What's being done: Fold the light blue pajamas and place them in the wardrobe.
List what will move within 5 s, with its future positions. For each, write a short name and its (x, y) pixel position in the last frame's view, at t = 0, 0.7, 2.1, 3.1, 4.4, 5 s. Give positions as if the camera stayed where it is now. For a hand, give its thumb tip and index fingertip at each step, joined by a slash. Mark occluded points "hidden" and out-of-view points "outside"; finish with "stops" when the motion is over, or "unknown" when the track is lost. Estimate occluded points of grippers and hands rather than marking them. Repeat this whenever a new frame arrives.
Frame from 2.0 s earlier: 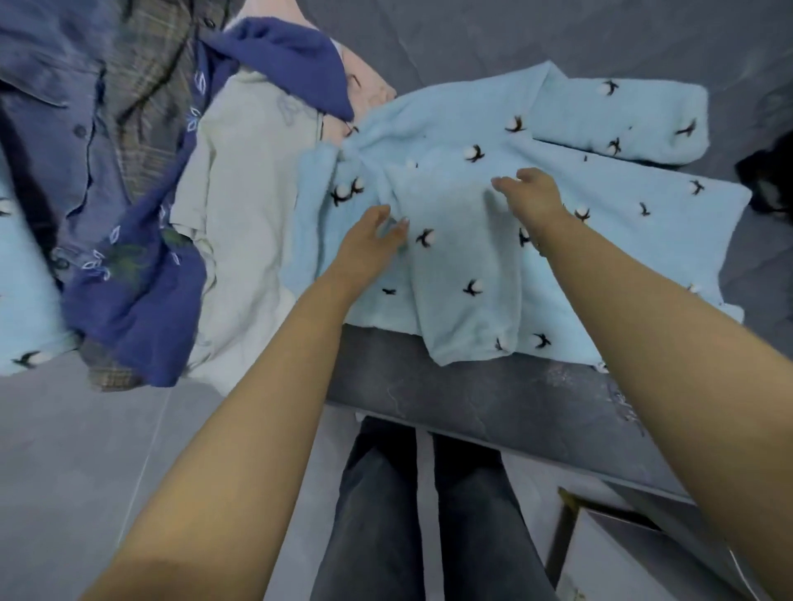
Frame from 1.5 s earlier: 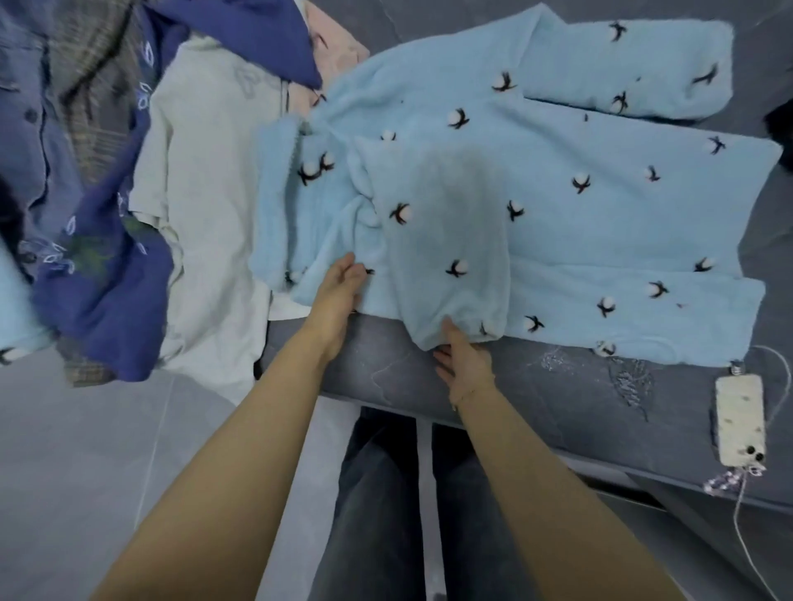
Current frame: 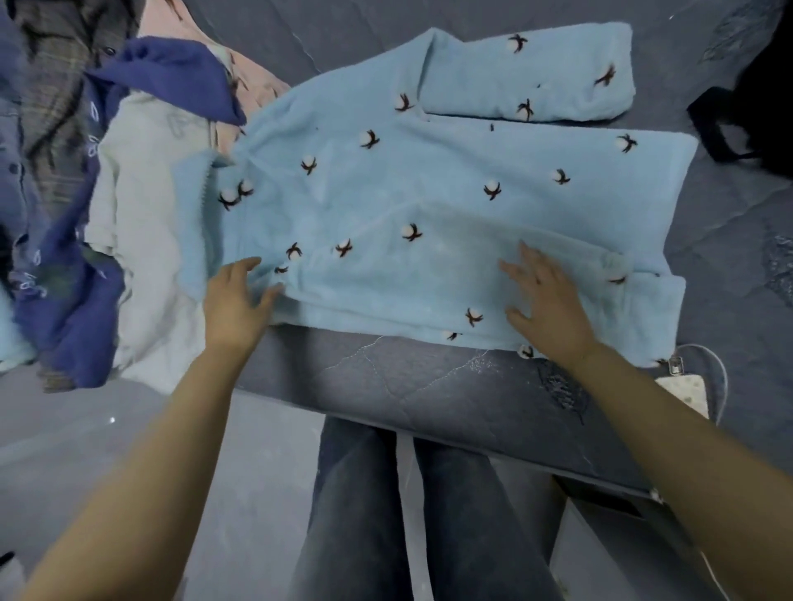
light blue fleece pajama top: (440, 204) (425, 200) (467, 197) (417, 212) (406, 241) (405, 249)
left hand: (277, 285)/(256, 266) (306, 278)/(317, 239) (441, 92)/(426, 92) (466, 237)/(471, 195) (263, 222)/(275, 211) (301, 211)/(303, 200)
right hand: (508, 308)/(504, 262) (511, 294)/(516, 254) (650, 123)/(662, 130) (560, 238)/(589, 198) (390, 274)/(397, 277) (531, 226)/(554, 226)

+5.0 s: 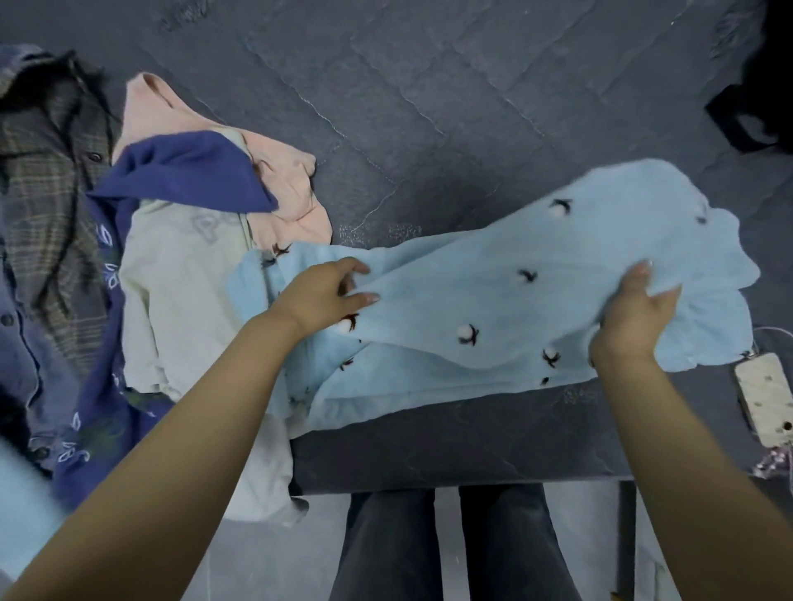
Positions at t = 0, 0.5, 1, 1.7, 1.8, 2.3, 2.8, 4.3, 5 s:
light blue fleece pajama top: (502, 310) (505, 315) (506, 312) (508, 309) (510, 313) (509, 323) (506, 318) (615, 327) (604, 327)
left hand: (376, 293)/(366, 277) (329, 241)/(314, 248) (451, 298)/(450, 255) (430, 297)/(406, 316) (431, 301)/(419, 310) (411, 333)/(377, 339) (502, 333)/(484, 287) (749, 271)/(712, 271) (725, 248)/(696, 244)
right hand: (637, 265)/(651, 257) (605, 293)/(584, 296) (674, 259)/(663, 251) (695, 265)/(683, 275) (704, 265)/(695, 273) (691, 337)/(691, 343) (692, 310)/(703, 317) (740, 323)/(725, 315) (744, 340)/(715, 334)

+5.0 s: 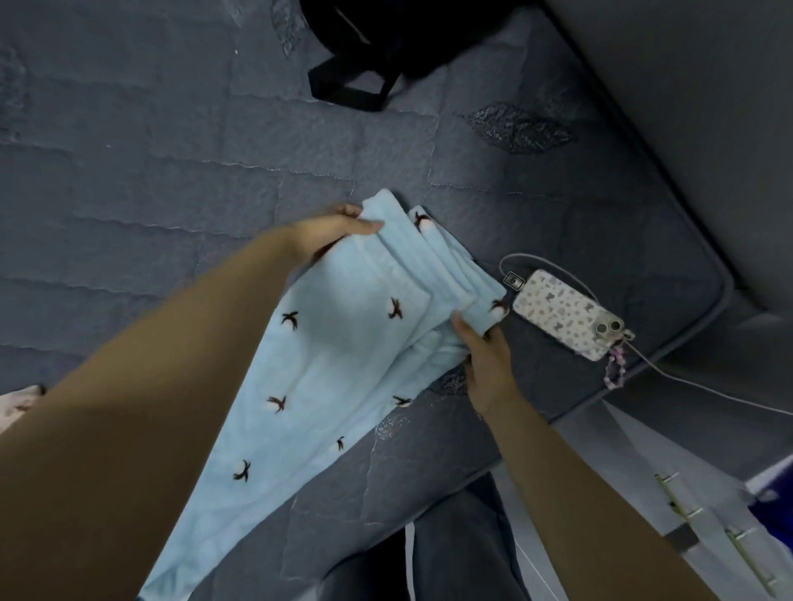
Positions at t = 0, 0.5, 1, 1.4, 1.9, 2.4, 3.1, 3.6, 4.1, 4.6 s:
light blue fleece pajama top: (310, 390) (307, 391) (316, 389) (260, 431) (98, 527) (130, 522) (136, 518) (115, 542) (137, 527) (139, 523)
left hand: (383, 233)/(380, 233) (391, 245)/(389, 263) (409, 237)/(402, 229) (346, 235)/(355, 213) outside/(16, 490) (10, 566)/(43, 527) (80, 518)/(95, 488) (78, 593)/(85, 584) (119, 453)/(107, 472) (119, 438)/(110, 431)
right hand: (450, 311)/(459, 298) (448, 331)/(453, 317) (450, 303)/(453, 305) (411, 340)/(431, 311) outside/(72, 590) outside/(130, 564) (165, 509)/(149, 464) (155, 525)/(132, 470) (174, 476)/(162, 465) (184, 489)/(180, 487)

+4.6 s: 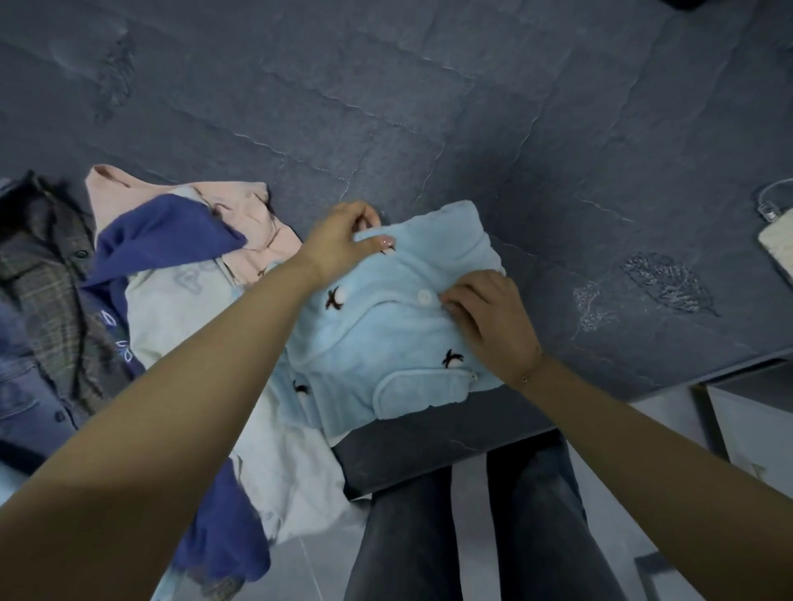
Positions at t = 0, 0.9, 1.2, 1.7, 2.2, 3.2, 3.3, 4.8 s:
light blue fleece pajama top: (390, 322) (399, 308) (401, 298) (387, 353) (463, 336) (458, 332) (460, 333) (462, 344)
left hand: (390, 236)/(378, 229) (322, 280)/(300, 246) (323, 280)/(302, 267) (309, 286)/(330, 276) (389, 308)/(407, 324) (373, 446)/(386, 441) (372, 443)/(377, 453) (479, 375)/(482, 336)
right hand: (454, 298)/(450, 295) (374, 435)/(350, 391) (359, 387)/(342, 351) (495, 356)/(485, 327) (545, 301)/(530, 302) (523, 452)/(525, 442) (521, 448)/(525, 441) (533, 335)/(548, 335)

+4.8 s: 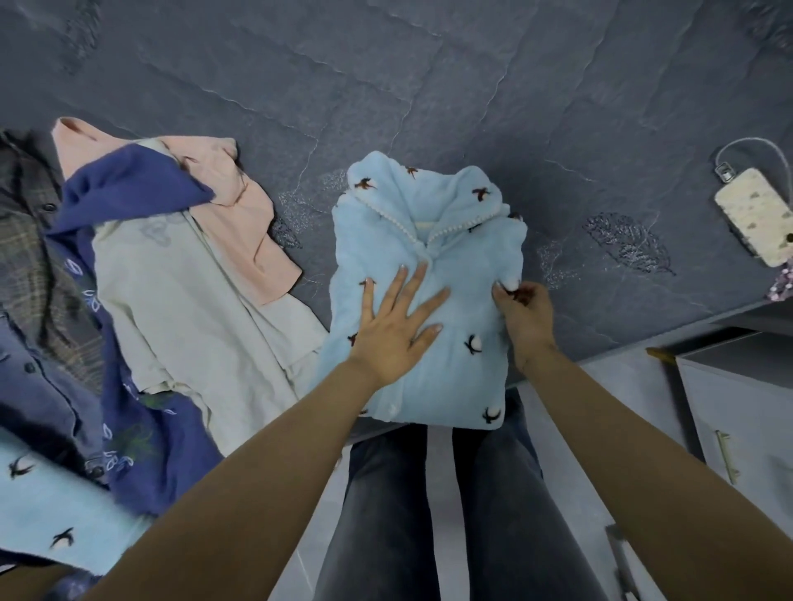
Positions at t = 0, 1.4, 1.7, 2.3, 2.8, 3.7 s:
light blue fleece pajama top: (425, 295) (422, 307) (424, 297) (424, 287) (420, 293) (446, 347)
left hand: (439, 322)/(443, 286) (411, 213)/(410, 173) (385, 201)/(385, 204) (433, 226)/(429, 191) (388, 243)/(360, 193) (407, 375)/(412, 363)
right hand: (494, 286)/(508, 287) (462, 208)/(463, 188) (486, 220)/(474, 214) (480, 223)/(478, 194) (491, 266)/(533, 222) (491, 331)/(483, 305)

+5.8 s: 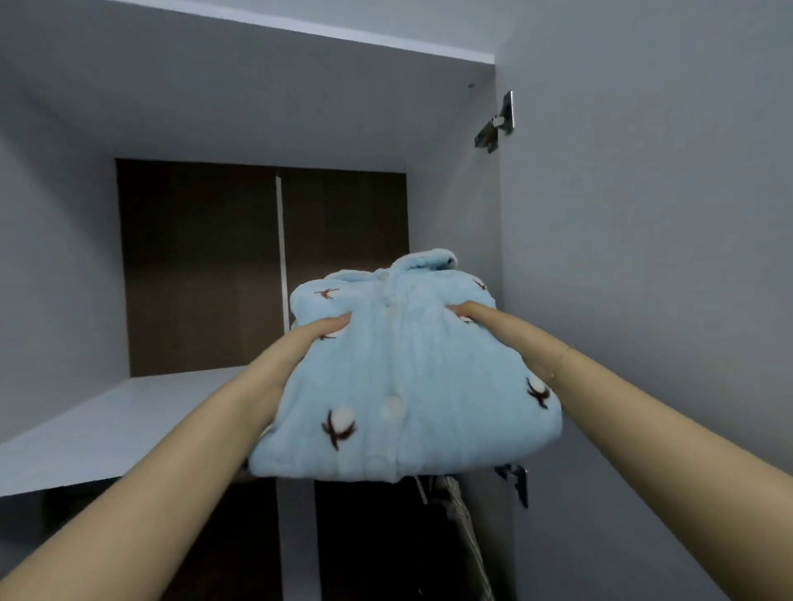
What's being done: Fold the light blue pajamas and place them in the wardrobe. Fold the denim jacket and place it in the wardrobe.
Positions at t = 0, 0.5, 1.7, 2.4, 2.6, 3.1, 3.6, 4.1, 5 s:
light blue fleece pajama top: (403, 378) (415, 383) (409, 380) (405, 374) (411, 368) (404, 359) (404, 359) hidden hidden
right hand: (443, 307)/(437, 325) (432, 340)/(446, 342) (385, 344)/(380, 340) (434, 353)/(428, 339) (443, 352)/(436, 343) (493, 423)/(479, 395) outside unknown

